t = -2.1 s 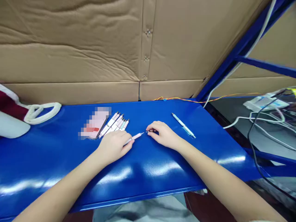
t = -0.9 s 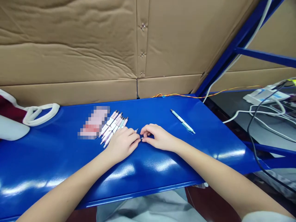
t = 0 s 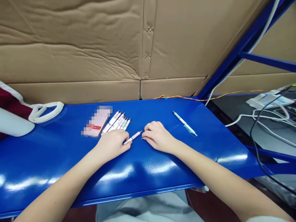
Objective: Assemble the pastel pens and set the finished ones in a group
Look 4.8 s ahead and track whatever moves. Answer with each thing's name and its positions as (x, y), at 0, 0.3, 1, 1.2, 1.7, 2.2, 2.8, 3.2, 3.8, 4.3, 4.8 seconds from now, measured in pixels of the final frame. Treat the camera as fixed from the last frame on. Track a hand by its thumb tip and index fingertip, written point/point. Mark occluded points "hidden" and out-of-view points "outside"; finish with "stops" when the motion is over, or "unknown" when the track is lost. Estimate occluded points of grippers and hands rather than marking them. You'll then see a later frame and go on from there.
pink and white pen: (130, 139) (131, 135) (132, 135) (133, 136) (129, 132) (128, 131) (132, 135) (132, 135) (134, 137) stops
metal pen tip cone: hidden (144, 149) (144, 149) (144, 149) (144, 149) (147, 135) (148, 128) (148, 130) stops
small pen spring: (142, 138) (149, 126) (147, 130) (147, 132) (143, 126) (142, 125) hidden hidden hidden hidden hidden
left hand: (130, 141)/(127, 142) (129, 138)/(127, 137) (131, 139)/(129, 137) (132, 140)/(130, 137) (128, 135)/(126, 133) (128, 134)/(126, 133) (130, 138)/(129, 136) (131, 139)/(129, 137) (134, 140)/(131, 139) stops
right hand: (145, 136)/(144, 137) (153, 125)/(151, 127) (151, 130)/(148, 131) (149, 132)/(147, 133) (146, 138)/(148, 131) (150, 134)/(148, 137) (149, 132)/(149, 127) (148, 132)/(149, 129) (147, 133)/(147, 132) stops

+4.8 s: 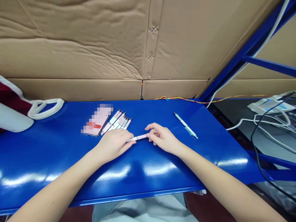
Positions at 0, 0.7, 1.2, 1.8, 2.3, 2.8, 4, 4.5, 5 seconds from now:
pink and white pen: (136, 139) (135, 138) (135, 138) (136, 138) (137, 134) (183, 124) (182, 129) stops
metal pen tip cone: (149, 133) (149, 133) (149, 134) hidden hidden hidden (170, 115) (170, 115) hidden
left hand: (134, 141)/(132, 140) (135, 141)/(132, 139) (134, 140)/(133, 139) (135, 141)/(133, 140) (133, 138)/(130, 136) (130, 136)/(128, 132) (135, 139)/(134, 137) (136, 140)/(139, 140) (133, 137)/(134, 136)
right hand: (147, 135)/(146, 134) (147, 135)/(147, 132) (147, 136)/(147, 132) (149, 134)/(150, 138) (151, 127)/(154, 135) (185, 103)/(185, 105) (151, 127)/(156, 138) (152, 127)/(158, 137) (152, 127)/(152, 135)

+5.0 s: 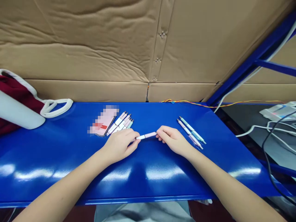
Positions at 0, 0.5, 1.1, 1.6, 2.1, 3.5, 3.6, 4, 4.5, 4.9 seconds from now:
pink and white pen: (143, 137) (142, 141) (142, 143) (137, 141) (136, 143) (133, 141) (133, 142) (135, 141) (136, 142) (138, 143)
metal pen tip cone: hidden (153, 138) (155, 139) (161, 134) (156, 137) hidden hidden hidden hidden hidden
small pen spring: hidden hidden hidden hidden hidden (147, 147) (147, 147) (153, 135) (152, 136) (151, 138)
left hand: (138, 139)/(139, 139) (141, 144)/(140, 143) (141, 144)/(138, 145) (139, 144)/(135, 144) (138, 145)/(135, 142) (136, 145)/(130, 139) (132, 145)/(128, 141) (132, 143)/(130, 143) (134, 144)/(131, 144) (135, 144)/(133, 145)
right hand: (157, 130)/(158, 139) (152, 138)/(152, 139) (153, 140)/(154, 139) (159, 135)/(157, 136) (159, 136)/(155, 137) (152, 145)/(150, 140) (149, 146)/(149, 144) (157, 134)/(157, 135) (156, 135)/(155, 136) (154, 137)/(153, 138)

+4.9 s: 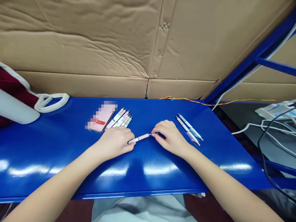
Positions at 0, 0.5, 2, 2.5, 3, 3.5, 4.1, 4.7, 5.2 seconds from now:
pink and white pen: (136, 139) (135, 138) (138, 139) (138, 140) (139, 140) (139, 140) (140, 137) (178, 137) (180, 136)
metal pen tip cone: hidden (157, 134) (152, 136) (152, 137) (153, 137) (153, 138) (155, 134) (168, 118) (169, 121)
left hand: (134, 141)/(131, 141) (133, 139)/(130, 140) (135, 142)/(133, 141) (135, 142)/(134, 141) (135, 142)/(133, 141) (136, 142)/(134, 142) (137, 140)/(136, 138) (140, 141)/(137, 139) (128, 132)/(124, 129)
right hand: (153, 133)/(152, 134) (160, 135)/(153, 128) (152, 136)/(150, 138) (152, 137)/(150, 138) (153, 136)/(152, 140) (152, 138)/(152, 139) (153, 135)/(153, 137) (166, 119)/(167, 121) (173, 120)/(173, 118)

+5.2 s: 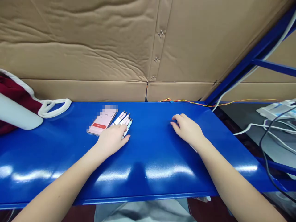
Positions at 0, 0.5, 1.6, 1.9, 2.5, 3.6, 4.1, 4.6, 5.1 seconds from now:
mint green and white pen: (128, 127) (142, 144) (145, 141) (143, 141) (145, 138) (140, 143) (141, 142) (141, 143) (139, 140)
metal pen tip cone: hidden hidden hidden hidden hidden (151, 142) (151, 141) (153, 140) (155, 138)
left hand: (129, 135)/(125, 133) (138, 142)/(141, 141) (145, 144)/(142, 142) (143, 143)/(140, 143) (140, 141)/(140, 137) (140, 144)/(138, 144) (140, 145)/(137, 144) (140, 145)/(138, 144) (138, 142)/(137, 141)
right hand: (173, 122)/(173, 121) (154, 133)/(152, 137) (152, 142)/(152, 143) (151, 142)/(150, 144) (154, 134)/(158, 142) (150, 141)/(151, 145) (151, 143)/(151, 143) (150, 142)/(150, 146) (155, 139)/(153, 141)

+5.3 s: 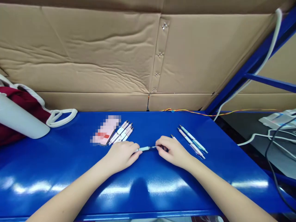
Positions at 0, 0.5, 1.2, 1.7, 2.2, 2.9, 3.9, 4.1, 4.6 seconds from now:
mint green and white pen: (141, 149) (135, 146) (141, 142) (135, 145) (135, 146) (138, 147) (141, 149) (141, 149) (139, 146)
small pen spring: hidden hidden (147, 149) (146, 149) (148, 147) (152, 143) (150, 147) (150, 147) (149, 144)
left hand: (140, 152)/(138, 152) (139, 147)/(136, 143) (145, 149)/(143, 149) (137, 147)/(133, 143) (135, 147)/(133, 147) (137, 150)/(137, 148) (140, 152)/(140, 151) (140, 151)/(140, 150) (138, 148)/(139, 147)
right hand: (158, 148)/(156, 150) (157, 143)/(156, 145) (155, 147)/(153, 147) (148, 153)/(150, 147) (151, 146)/(151, 148) (156, 142)/(154, 144) (152, 148)/(148, 148) (154, 148)/(148, 143) (159, 145)/(156, 146)

